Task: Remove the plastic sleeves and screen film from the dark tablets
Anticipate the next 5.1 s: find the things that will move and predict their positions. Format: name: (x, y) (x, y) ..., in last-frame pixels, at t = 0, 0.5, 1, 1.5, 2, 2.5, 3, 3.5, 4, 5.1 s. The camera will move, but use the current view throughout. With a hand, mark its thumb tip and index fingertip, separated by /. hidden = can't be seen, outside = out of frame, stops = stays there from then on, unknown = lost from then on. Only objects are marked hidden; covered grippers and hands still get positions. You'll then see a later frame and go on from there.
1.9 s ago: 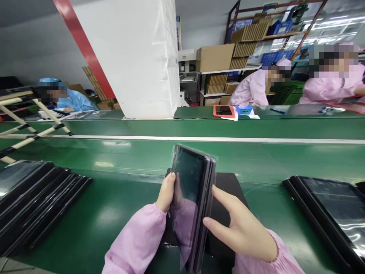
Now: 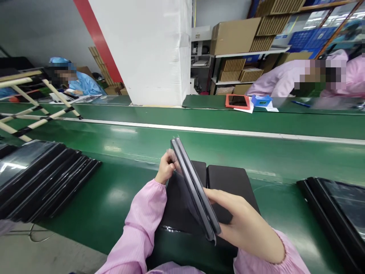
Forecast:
dark gray tablet: (197, 188) (212, 189) (219, 191) (217, 192) (214, 194) (214, 204) (213, 208) (213, 218) (215, 222) (216, 216)
dark gray tablet: (189, 190) (200, 189) (206, 191) (205, 193) (203, 195) (203, 204) (201, 208) (201, 218) (203, 222) (203, 216)
right hand: (206, 215)/(190, 191) (212, 225)/(200, 194) (216, 230)/(203, 195) (216, 231)/(203, 195) (212, 239)/(201, 202) (214, 250)/(198, 191) outside/(217, 191) (226, 265)/(217, 196) (228, 271)/(216, 197) (227, 238)/(217, 189)

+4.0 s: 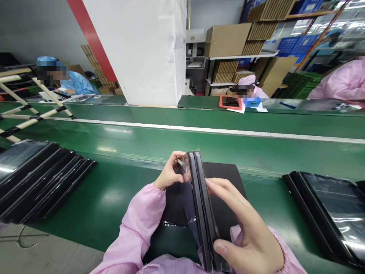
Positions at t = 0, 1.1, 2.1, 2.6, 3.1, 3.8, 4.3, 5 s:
dark gray tablet: (206, 209) (207, 204) (213, 200) (212, 194) (213, 192) (214, 194) (222, 203) (220, 210)
dark gray tablet: (196, 209) (196, 205) (200, 200) (199, 194) (200, 192) (201, 193) (206, 200) (205, 207)
left hand: (189, 180)/(185, 160) (185, 178)/(185, 158) (187, 177)/(187, 153) (186, 174)/(185, 152) (189, 173)/(184, 154) (189, 173)/(185, 152) (192, 180)/(188, 156) (191, 184)/(188, 159)
right hand: (214, 244)/(205, 184) (216, 221)/(206, 177) (223, 211)/(211, 175) (224, 202)/(213, 171) (225, 199)/(215, 169) (226, 209)/(215, 171) (234, 192)/(220, 184) (211, 226)/(208, 169)

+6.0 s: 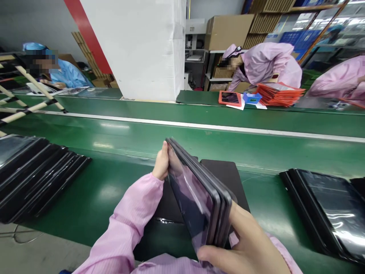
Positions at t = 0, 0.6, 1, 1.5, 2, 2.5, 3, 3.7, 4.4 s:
dark gray tablet: (210, 198) (182, 169) (183, 168) (183, 169) (182, 172) (183, 172) (184, 177) (183, 181) (187, 184)
dark gray tablet: (194, 202) (174, 173) (174, 172) (174, 172) (175, 175) (175, 175) (176, 179) (175, 183) (178, 186)
left hand: (167, 139)/(176, 150) (156, 137)/(159, 142) (159, 137)/(160, 142) (161, 136)/(165, 139) unknown
right hand: (196, 240)/(192, 185) (191, 210)/(186, 201) (195, 212)/(188, 199) (193, 217)/(185, 200) (190, 226)/(176, 192) (193, 226)/(178, 195) (195, 241)/(178, 197) (191, 246)/(180, 191) (193, 240)/(179, 188)

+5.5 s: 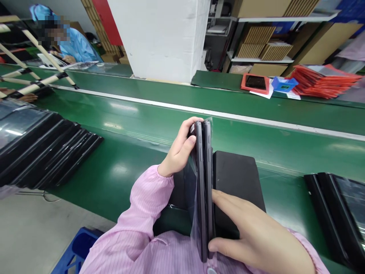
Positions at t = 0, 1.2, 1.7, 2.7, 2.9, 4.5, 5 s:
dark gray tablet: (209, 188) (198, 206) (201, 206) (207, 213) (206, 216) (251, 251) (243, 184)
dark gray tablet: (199, 190) (188, 205) (191, 205) (196, 211) (195, 214) (233, 246) (225, 184)
left hand: (192, 138)/(203, 120) (202, 180)/(204, 130) (206, 192)/(206, 138) (212, 178)/(214, 144) (211, 180)/(215, 147) unknown
right hand: (208, 238)/(197, 186) (192, 173)/(197, 126) (194, 179)/(201, 134) (208, 172)/(209, 144) (207, 176)/(209, 146) (233, 217)/(266, 190) (218, 244)/(240, 158)

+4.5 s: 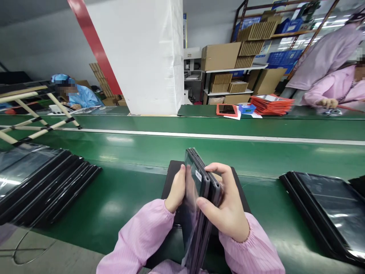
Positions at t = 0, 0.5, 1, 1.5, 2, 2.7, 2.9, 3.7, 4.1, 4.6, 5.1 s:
dark gray tablet: (204, 209) (208, 179) (216, 186) (216, 191) (220, 182) (221, 180) (221, 182) (218, 202) (214, 211) (188, 223) (190, 186)
dark gray tablet: (194, 209) (197, 181) (205, 187) (205, 192) (208, 184) (209, 181) (209, 182) (205, 202) (202, 211) (177, 225) (187, 189)
clear plastic film: hidden hidden hidden hidden hidden hidden hidden hidden hidden (189, 223) (190, 184)
right hand: (196, 195)/(206, 172) (194, 223)/(203, 161) (218, 251)/(204, 169) (224, 258)/(206, 170) (230, 215)/(211, 168) (226, 215)/(213, 165) (225, 217)/(212, 167) (223, 258)/(218, 177) (227, 260)/(215, 190) (196, 198)/(189, 219) (199, 178)/(198, 176)

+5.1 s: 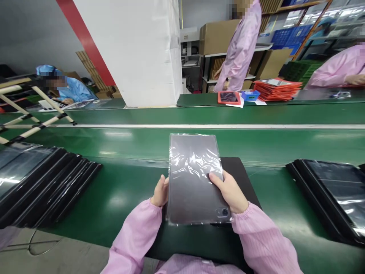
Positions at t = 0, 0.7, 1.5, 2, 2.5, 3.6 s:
dark gray tablet: (196, 180) (195, 176) (196, 174) (192, 174) hidden (188, 176)
dark gray tablet: (194, 183) (193, 180) (195, 176) (191, 176) hidden (186, 179)
clear plastic film: (196, 178) (195, 175) (159, 208) (158, 203) (179, 173) (188, 174)
left hand: (167, 176)/(184, 179) (187, 194)/(189, 183) (186, 197)/(190, 182) (185, 193)/(187, 184) unknown
right hand: (206, 171)/(204, 169) (216, 176)/(218, 179) (163, 250)/(175, 254) (157, 239)/(162, 240) (184, 200)/(184, 203) (216, 197)/(214, 185)

